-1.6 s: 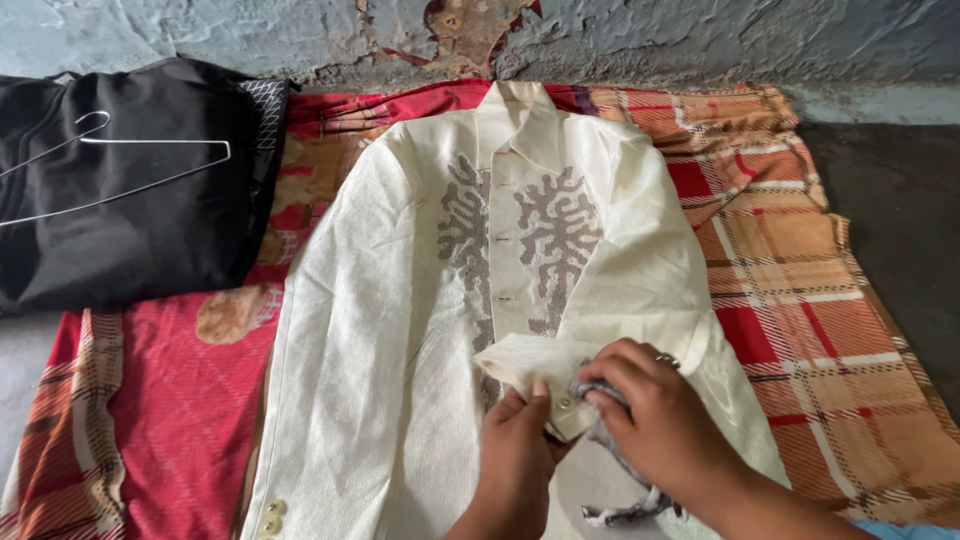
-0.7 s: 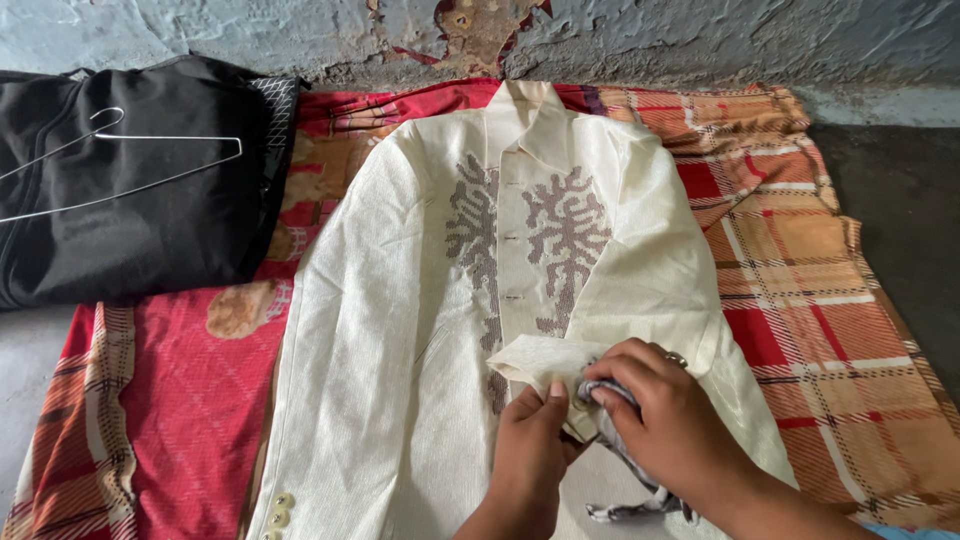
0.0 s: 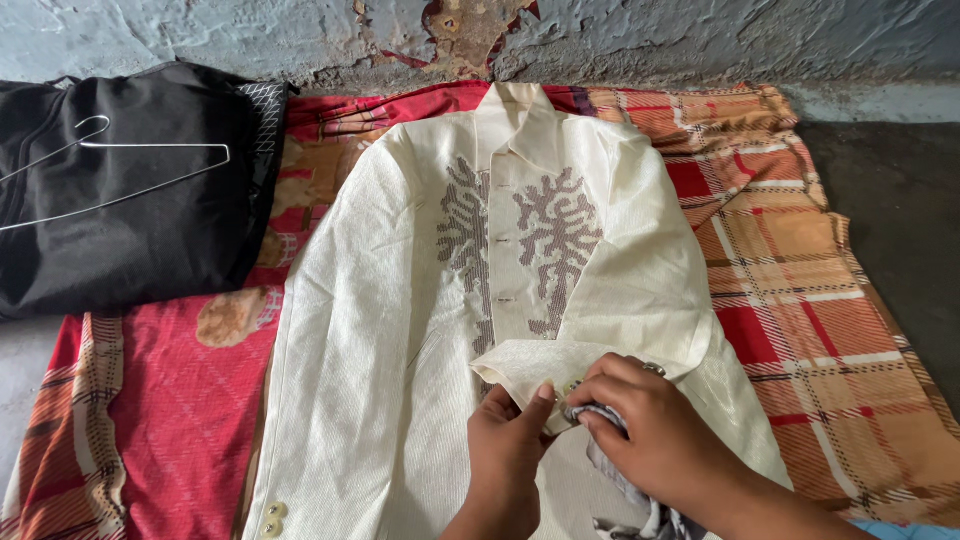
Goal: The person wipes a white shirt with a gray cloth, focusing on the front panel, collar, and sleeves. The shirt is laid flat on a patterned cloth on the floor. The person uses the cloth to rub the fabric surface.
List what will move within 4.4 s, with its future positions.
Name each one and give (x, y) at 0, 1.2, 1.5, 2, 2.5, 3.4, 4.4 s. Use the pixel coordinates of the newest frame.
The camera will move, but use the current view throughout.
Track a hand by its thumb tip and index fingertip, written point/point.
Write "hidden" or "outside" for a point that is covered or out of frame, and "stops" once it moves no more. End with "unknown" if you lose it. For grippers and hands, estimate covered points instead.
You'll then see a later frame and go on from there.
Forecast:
gray cloth: (615, 468) (613, 460) (598, 465) (600, 448) (600, 433) (628, 459) (685, 451)
left hand: (546, 386)/(548, 379) (542, 392)/(545, 381) (542, 386)/(541, 388) (539, 390)/(541, 402) (548, 380)/(546, 379) (563, 396)/(561, 379) (577, 440)/(548, 392)
right hand: (582, 422)/(573, 403) (583, 419)/(572, 398) (575, 438)/(565, 417) (583, 440)/(564, 424) (594, 432)/(575, 417) (607, 409)/(585, 382) (666, 354)/(658, 334)

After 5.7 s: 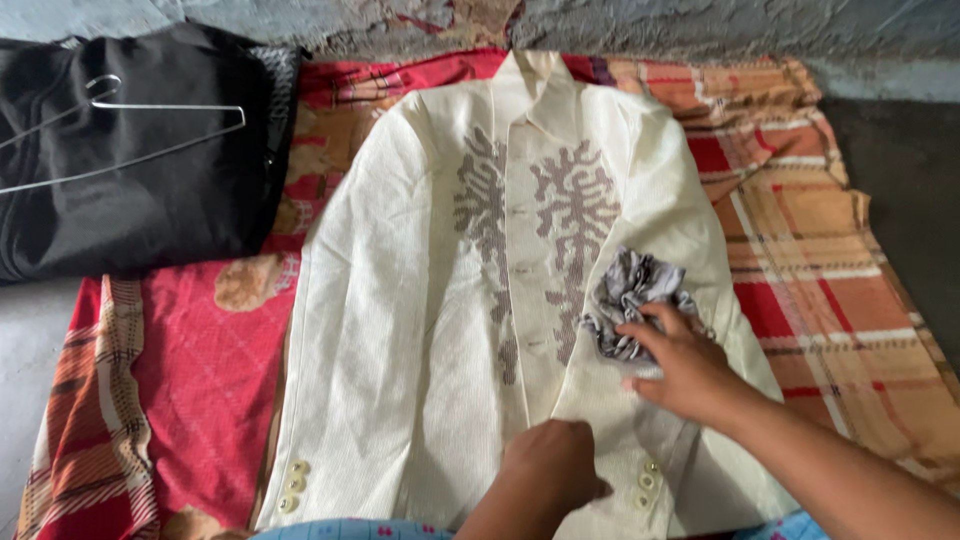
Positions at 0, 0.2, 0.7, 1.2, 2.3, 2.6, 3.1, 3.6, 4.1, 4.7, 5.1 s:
gray cloth: (633, 303) (631, 320) (592, 405) (597, 425) (577, 402) (671, 364) (670, 412) (673, 429) (583, 390) stops
left hand: (608, 497)/(577, 458) (604, 497)/(573, 462) (608, 514)/(580, 474) (589, 474)/(576, 461) (613, 480)/(580, 469) (611, 487)/(575, 475) (607, 491)/(574, 468) (607, 493)/(575, 470) (608, 484)/(580, 464) (610, 495)/(579, 462) (610, 476)/(588, 460)
right hand: (628, 384)/(621, 329) (640, 375)/(651, 357) (615, 469)/(590, 411) (617, 463)/(602, 428) (607, 440)/(578, 375) (676, 372)/(679, 332) (680, 419)/(665, 399) (680, 443)/(681, 418) (618, 457)/(567, 398) (618, 419)/(567, 394) (612, 427)/(582, 411)

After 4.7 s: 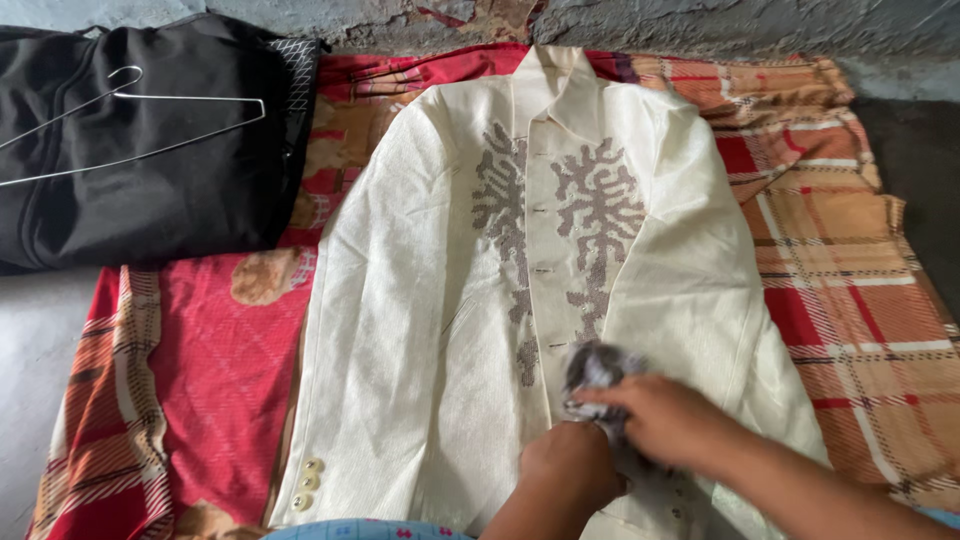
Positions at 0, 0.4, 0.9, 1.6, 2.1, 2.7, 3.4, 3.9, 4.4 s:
gray cloth: (600, 384) (602, 389) (609, 386) (630, 417) (624, 404) (642, 417) (645, 374) (638, 350) (608, 335)
left hand: (627, 492)/(595, 458) (627, 473)/(603, 456) (632, 490)/(598, 463) (636, 484)/(596, 465) (634, 496)/(603, 466) (636, 478)/(601, 451) (645, 426)/(581, 326) (592, 368)/(581, 349) (568, 356)/(563, 343)
right hand: (635, 415)/(583, 389) (628, 423)/(598, 407) (633, 419)/(615, 409) (643, 447)/(621, 435) (634, 435)/(616, 422) (649, 412)/(638, 411) (657, 359)/(618, 343) (657, 348)/(630, 319) (627, 336)/(631, 272)

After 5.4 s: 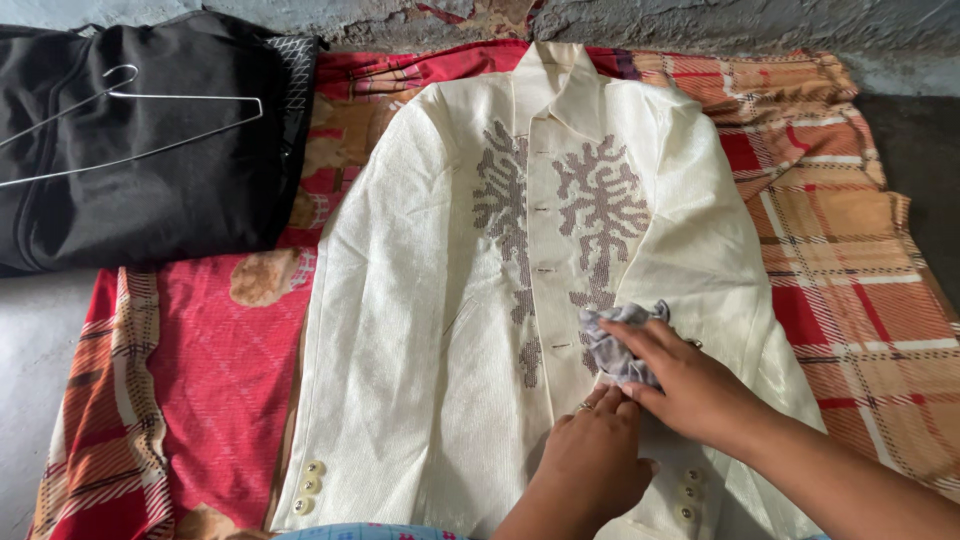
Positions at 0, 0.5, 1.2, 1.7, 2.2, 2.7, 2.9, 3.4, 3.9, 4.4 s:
gray cloth: (619, 342) (677, 351) (658, 357) (617, 364) (665, 263) (620, 294) (695, 250) (704, 258) (712, 274) (649, 299)
left hand: (652, 469)/(626, 401) (644, 471)/(622, 423) (632, 426)/(618, 376) (594, 427)/(593, 386) (602, 416)/(616, 356) (610, 410)/(625, 349) (602, 412)/(614, 356) (603, 412)/(617, 350) (682, 341)/(674, 286) (698, 385)/(660, 326)
right hand: (628, 389)/(601, 318) (674, 367)/(675, 324) (659, 374)/(650, 341) (662, 417)/(603, 369) (686, 284)/(656, 254) (642, 312)/(626, 299) (699, 273)/(685, 237) (707, 280)/(692, 253) (714, 302)/(699, 265) (662, 328)/(631, 306)

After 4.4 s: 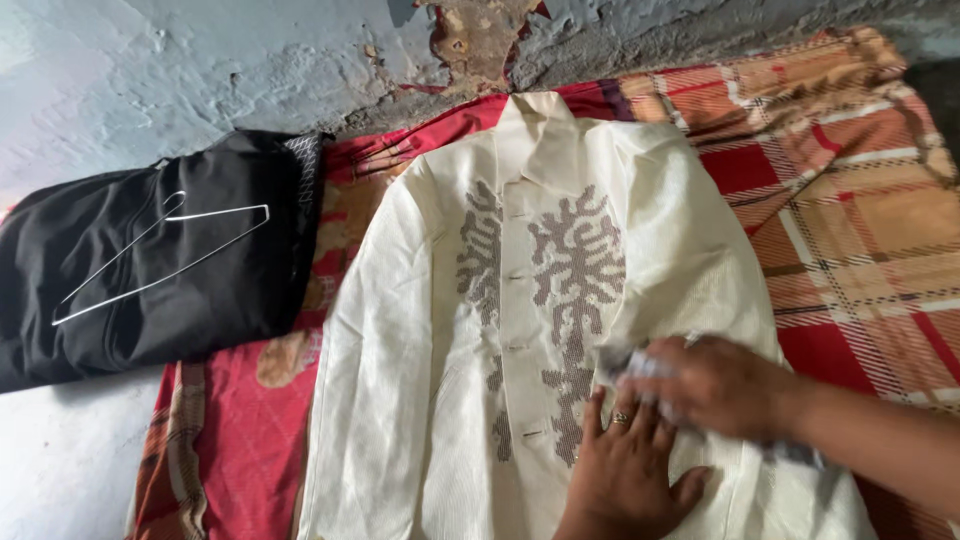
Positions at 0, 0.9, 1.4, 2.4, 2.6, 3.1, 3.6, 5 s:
gray cloth: (636, 368) (716, 283) (708, 277) (623, 226) (689, 176) (654, 208) (624, 293) (582, 259)
left hand: (708, 468)/(662, 394) (689, 458)/(662, 375) (664, 361)/(643, 303) (660, 358)/(636, 298) (665, 362)/(642, 300) (655, 357)/(632, 296) (651, 360)/(633, 309) (653, 361)/(630, 304)
right hand: (655, 401)/(615, 377) (719, 315)/(711, 293) (701, 306)/(693, 271) (629, 238)/(638, 198) (693, 190)/(679, 159) (658, 228)/(669, 203) (635, 327)/(628, 298) (604, 271)/(573, 258)

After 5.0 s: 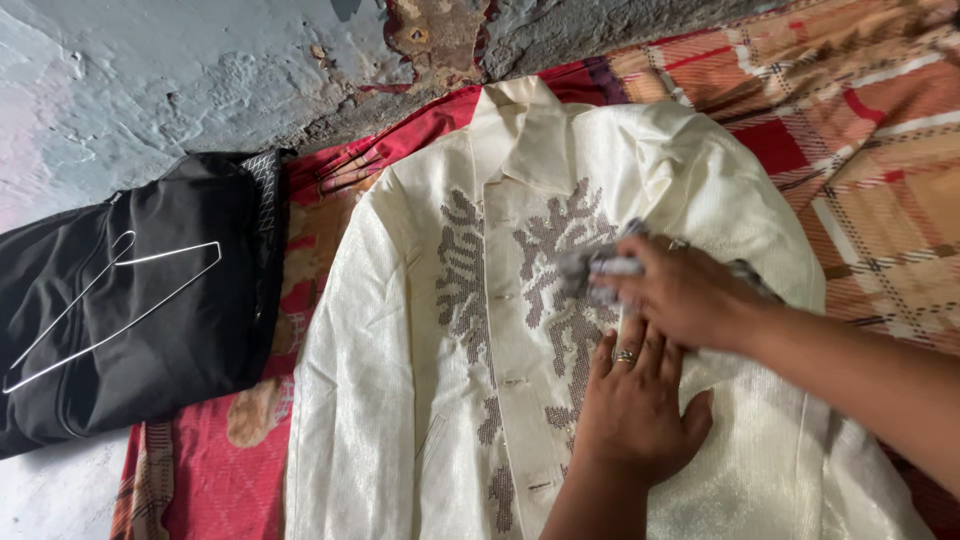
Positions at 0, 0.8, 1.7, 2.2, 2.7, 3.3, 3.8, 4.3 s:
gray cloth: (603, 268) (667, 283) (760, 148) (691, 249) (643, 298) (660, 211) (795, 127) (766, 132)
right hand: (632, 281)/(593, 269) (686, 323)/(651, 293) (769, 199)/(754, 155) (723, 281)/(686, 248) (654, 343)/(636, 309) (667, 249)/(661, 234) (788, 175)/(776, 142) (763, 211)/(743, 174)

